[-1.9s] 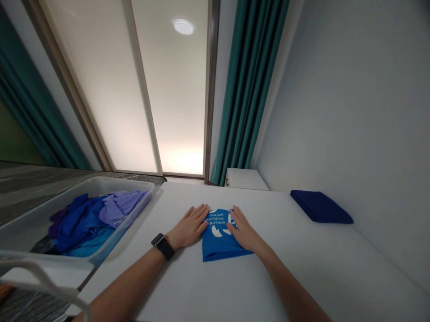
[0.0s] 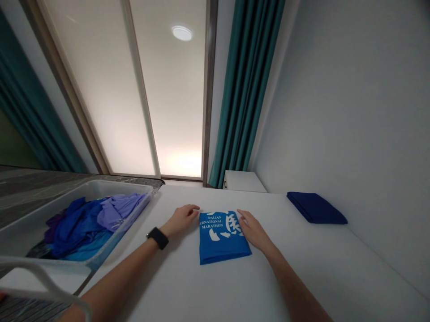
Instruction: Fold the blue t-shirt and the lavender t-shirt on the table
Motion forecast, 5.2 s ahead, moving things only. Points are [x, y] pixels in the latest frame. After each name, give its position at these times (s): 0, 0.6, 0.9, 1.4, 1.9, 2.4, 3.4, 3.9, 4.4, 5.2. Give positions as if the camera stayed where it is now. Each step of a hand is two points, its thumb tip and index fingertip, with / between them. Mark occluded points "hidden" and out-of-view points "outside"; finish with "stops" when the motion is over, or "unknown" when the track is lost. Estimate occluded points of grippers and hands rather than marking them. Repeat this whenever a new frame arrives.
left hand: [198, 210]/[202, 210] [197, 210]/[202, 204] [223, 236]/[225, 216] [227, 250]/[224, 219] [210, 235]/[213, 213] [217, 257]/[220, 224] [213, 250]/[216, 250] [211, 250]/[215, 251] [200, 261]/[206, 264] [211, 241]/[211, 221]
right hand: [240, 218]/[235, 209] [238, 220]/[232, 215] [243, 213]/[239, 204] [238, 214]/[234, 207] [222, 238]/[223, 219] [222, 239]/[222, 219] [225, 256]/[224, 250] [223, 253]/[222, 250] [233, 257]/[225, 259] [216, 239]/[215, 221]

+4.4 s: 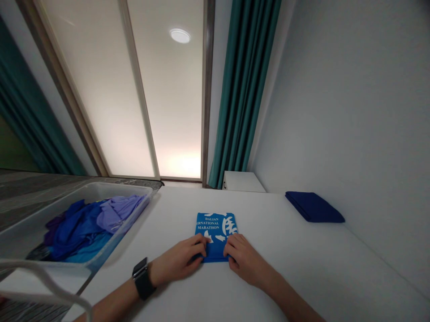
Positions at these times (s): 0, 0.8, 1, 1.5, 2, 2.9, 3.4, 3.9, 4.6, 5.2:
blue printed t-shirt: [217, 235] [216, 237] [215, 237] [218, 237] [217, 237] [240, 228] [270, 227] [286, 219] [297, 208] [310, 200]
left hand: [199, 261]/[205, 264] [210, 241]/[211, 222] [205, 238]/[207, 221] [203, 246]/[203, 220] [200, 231]/[200, 213] [233, 202]/[230, 207] [264, 204]/[263, 210] [282, 198]/[280, 205] [286, 190]/[285, 194] [298, 189]/[297, 187]
right hand: [232, 257]/[225, 259] [215, 239]/[215, 221] [224, 228]/[225, 215] [229, 214]/[229, 215] [223, 216]/[225, 222] [245, 206]/[246, 211] [280, 205]/[280, 214] [303, 207]/[298, 211] [319, 211]/[320, 206] [340, 206]/[336, 204]

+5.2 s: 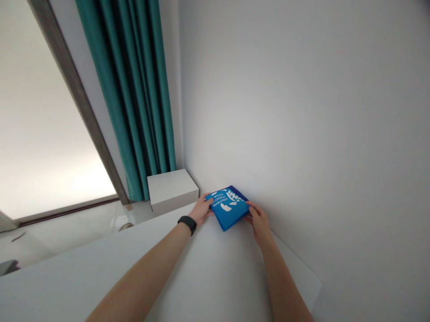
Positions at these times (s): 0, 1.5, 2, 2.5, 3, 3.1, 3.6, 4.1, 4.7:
blue printed t-shirt: [227, 207] [234, 198] [233, 198] [232, 197] [231, 197] [232, 197] [232, 200] stops
left hand: [215, 198]/[215, 194] [241, 220]/[245, 206] [235, 221]/[242, 212] [245, 219]/[248, 206] [242, 222]/[249, 213] [242, 222]/[248, 212] [212, 200]/[213, 191] [211, 201]/[213, 192] [213, 223]/[216, 208]
right hand: [249, 207]/[246, 203] [259, 211]/[256, 203] [254, 212]/[254, 202] [253, 211]/[252, 202] [255, 212]/[252, 202] [254, 212]/[254, 201] [253, 212]/[253, 201] [246, 212]/[244, 205] [228, 218]/[225, 203]

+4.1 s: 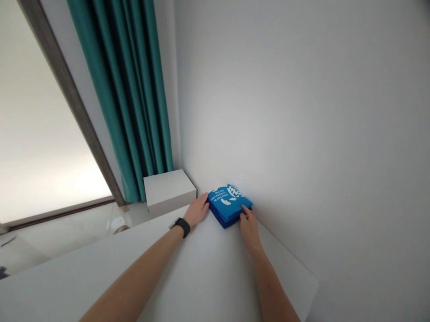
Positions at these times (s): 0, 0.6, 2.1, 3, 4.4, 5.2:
left hand: [208, 203]/[209, 194] [210, 225]/[213, 209] [200, 199]/[203, 199] [205, 193]/[209, 192] [207, 233]/[214, 212] [189, 249]/[195, 246]
right hand: [243, 213]/[241, 205] [225, 220]/[222, 204] [230, 222]/[227, 220] [240, 217]/[234, 212] [236, 225]/[229, 216] [213, 243]/[204, 234]

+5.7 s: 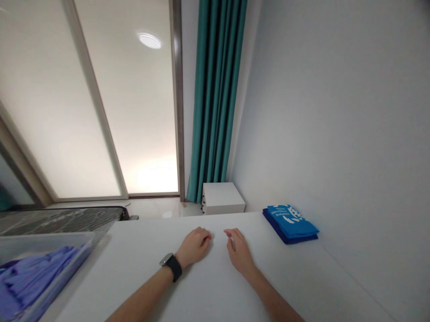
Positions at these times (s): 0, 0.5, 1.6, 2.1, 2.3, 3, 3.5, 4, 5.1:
lavender t-shirt: [37, 279] [37, 279] [37, 279] [37, 279] [22, 297] [32, 266] [165, 254] [187, 269] [194, 259]
left hand: [207, 239]/[211, 242] [187, 243]/[192, 245] [99, 270]/[110, 263] outside outside [17, 296]/[25, 257] [158, 249]/[160, 239] [168, 268]/[168, 280] [162, 270]/[171, 256]
right hand: [231, 240]/[223, 233] [208, 241]/[201, 235] [144, 258]/[134, 259] [5, 320]/[1, 296] outside/[8, 281] [53, 239]/[46, 238] [174, 237]/[175, 226] [208, 261]/[200, 253] [211, 261]/[205, 256]

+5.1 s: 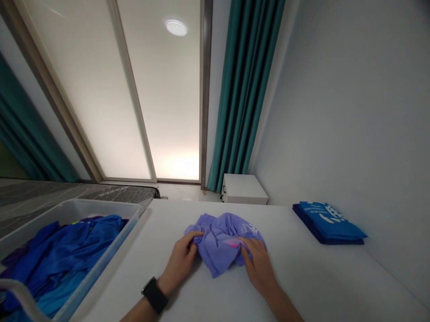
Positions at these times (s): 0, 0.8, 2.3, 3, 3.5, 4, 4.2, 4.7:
lavender t-shirt: [224, 241] [217, 252] [203, 251] [199, 237] [201, 234] [220, 218] [221, 217] [217, 210]
left hand: [196, 245]/[203, 235] [208, 278]/[223, 248] [193, 242]/[199, 228] [174, 238]/[189, 226] [195, 241]/[202, 234] [209, 218]/[214, 206] [214, 221]/[214, 218] [204, 200]/[207, 203]
right hand: [242, 246]/[235, 240] [237, 260]/[229, 238] [237, 254]/[229, 253] [230, 260]/[229, 264] [240, 249]/[235, 250] [248, 241]/[247, 224] [245, 240]/[239, 231] [236, 215]/[234, 206]

